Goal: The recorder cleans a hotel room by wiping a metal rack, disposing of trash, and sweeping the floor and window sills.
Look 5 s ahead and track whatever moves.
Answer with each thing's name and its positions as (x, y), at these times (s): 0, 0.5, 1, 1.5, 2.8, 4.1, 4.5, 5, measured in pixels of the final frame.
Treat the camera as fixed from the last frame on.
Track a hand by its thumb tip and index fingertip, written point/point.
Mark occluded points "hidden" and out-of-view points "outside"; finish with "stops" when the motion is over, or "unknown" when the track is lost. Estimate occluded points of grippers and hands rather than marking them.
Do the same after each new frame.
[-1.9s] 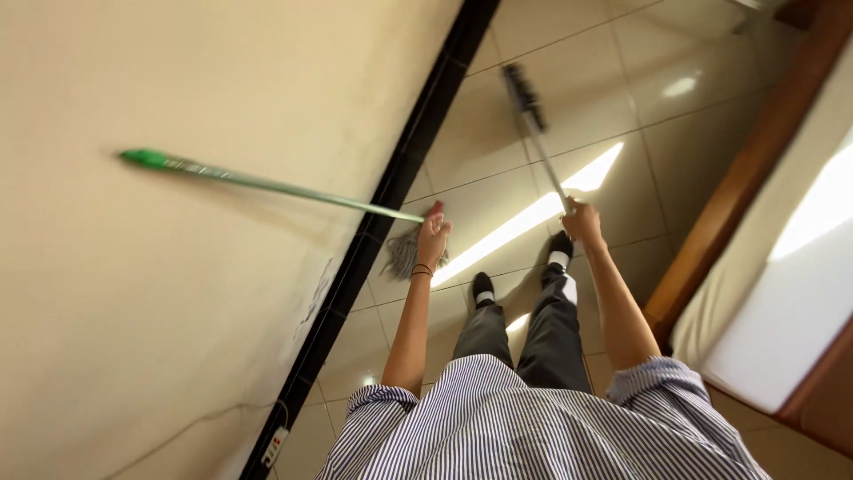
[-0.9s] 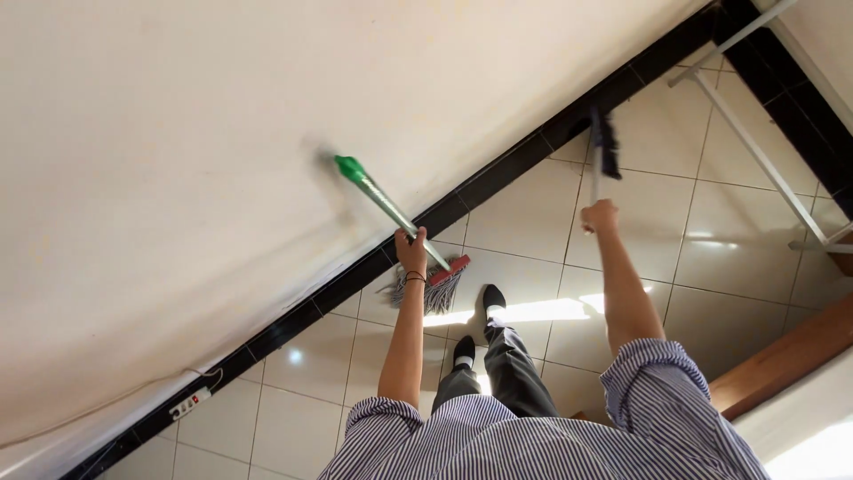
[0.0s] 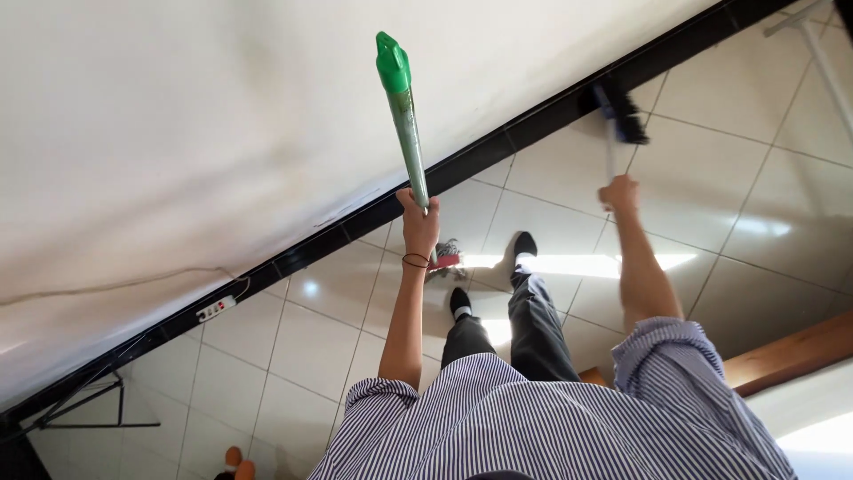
green-handled string mop: (416, 173) (372, 195) (359, 207) (395, 178) (493, 82) (534, 129) stops
black-bristled broom with white handle: (612, 144) (473, 248) (507, 218) (521, 228) (630, 236) (540, 305) (658, 344) (568, 367)
left hand: (435, 196)/(417, 197) (385, 234)/(366, 235) (359, 249)/(339, 250) (391, 224)/(367, 220) (544, 88)/(529, 87) (540, 281)/(533, 268) (513, 322)/(506, 309) (563, 361)/(559, 344)
right hand: (605, 190)/(609, 197) (522, 293)/(521, 274) (509, 262)/(515, 252) (563, 298)/(567, 282) (634, 296)/(639, 296) (569, 380)/(574, 354) (622, 388)/(635, 379) (579, 444)/(589, 425)

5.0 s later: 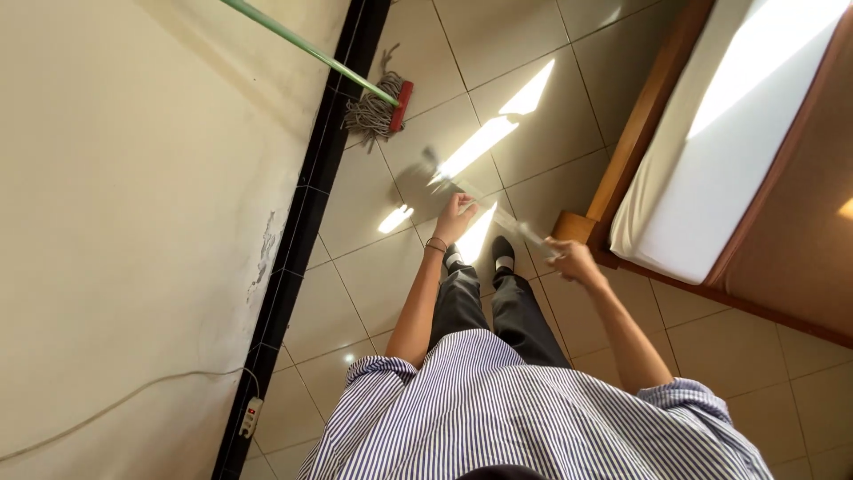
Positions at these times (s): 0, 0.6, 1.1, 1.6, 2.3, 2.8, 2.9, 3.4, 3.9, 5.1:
black-bristled broom with white handle: (490, 209) (509, 227) (600, 164) (502, 256) (486, 323) (615, 379) (686, 404) outside outside outside
left hand: (477, 205)/(469, 198) (505, 222)/(495, 215) (495, 240)/(486, 235) (507, 263)/(499, 253) (497, 330)/(489, 315) (622, 375)/(616, 354) (669, 404)/(664, 383) outside/(787, 466) outside outside
right hand: (545, 259)/(546, 239) (534, 270)/(534, 256) (601, 219)/(608, 205) (551, 298)/(548, 278) (511, 355)/(512, 352) (625, 451)/(630, 426) (672, 474)/(677, 451) outside outside outside

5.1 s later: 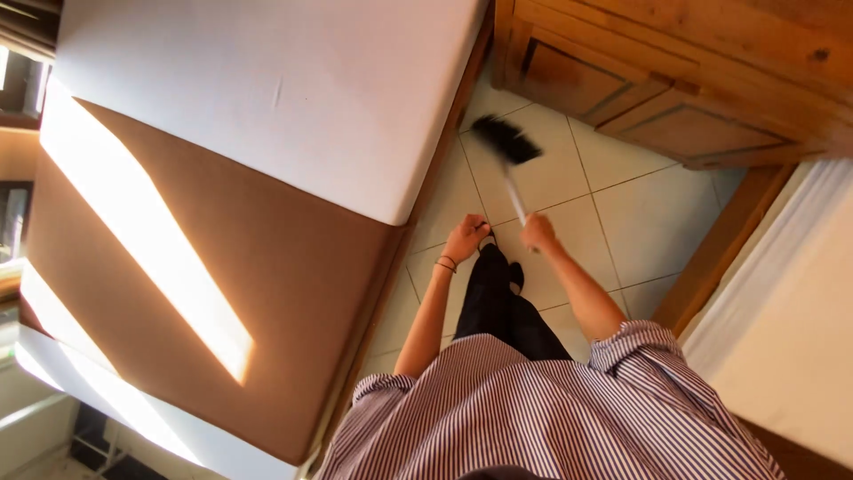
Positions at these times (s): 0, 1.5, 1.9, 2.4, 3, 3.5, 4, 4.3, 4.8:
black-bristled broom with white handle: (510, 180) (466, 221) (499, 146) (470, 215) (499, 127) (473, 245) (476, 188) (447, 309) (468, 215)
left hand: (488, 226)/(480, 218) (464, 218)/(457, 216) (459, 222)/(453, 221) (460, 240)/(455, 239) (467, 243)/(461, 244) (453, 246)/(448, 246) (458, 275)/(454, 273) (437, 307)/(433, 304) (439, 366)/(435, 360)
right hand: (525, 227)/(526, 223) (518, 230)/(506, 220) (540, 163)/(532, 148) (527, 227)/(512, 211) (527, 160)/(521, 143) (534, 222)/(524, 224) (510, 225)/(509, 217) (494, 300)/(481, 292) (492, 248)/(494, 239)

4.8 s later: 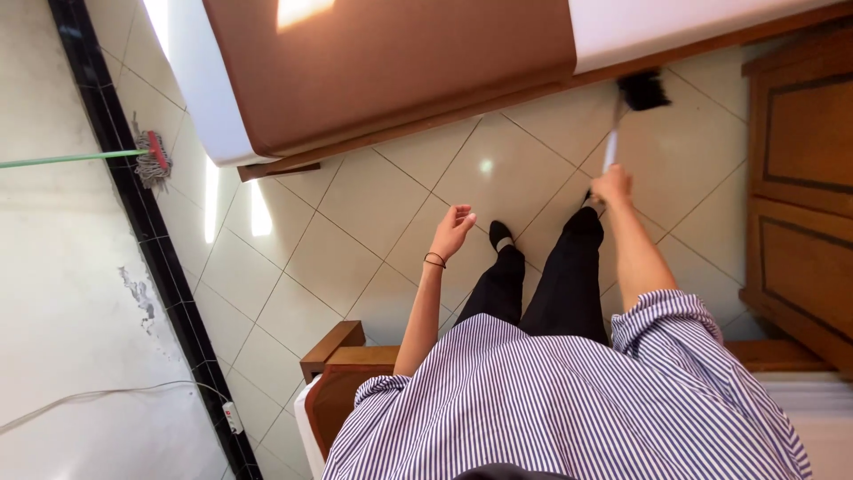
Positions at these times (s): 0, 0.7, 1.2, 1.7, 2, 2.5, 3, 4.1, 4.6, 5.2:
black-bristled broom with white handle: (614, 136) (642, 178) (618, 217) (740, 215) (629, 215) (702, 172) (571, 191) (567, 166) (558, 160) (683, 135)
left hand: (473, 215)/(469, 207) (518, 223)/(512, 214) (573, 239)/(566, 228) (598, 247)/(589, 234) (606, 247)/(598, 234) (569, 245)/(558, 234) (543, 241)/(535, 231) (473, 231)/(470, 222) (528, 207)/(525, 200) (533, 194)/(527, 187)
right hand: (595, 182)/(602, 178) (648, 253)/(651, 236) (644, 278)/(645, 265) (701, 253)/(702, 253) (645, 271)/(645, 259) (663, 218)/(663, 220) (615, 254)/(615, 241) (563, 240)/(576, 221) (549, 225)/(562, 204) (647, 192)/(669, 176)

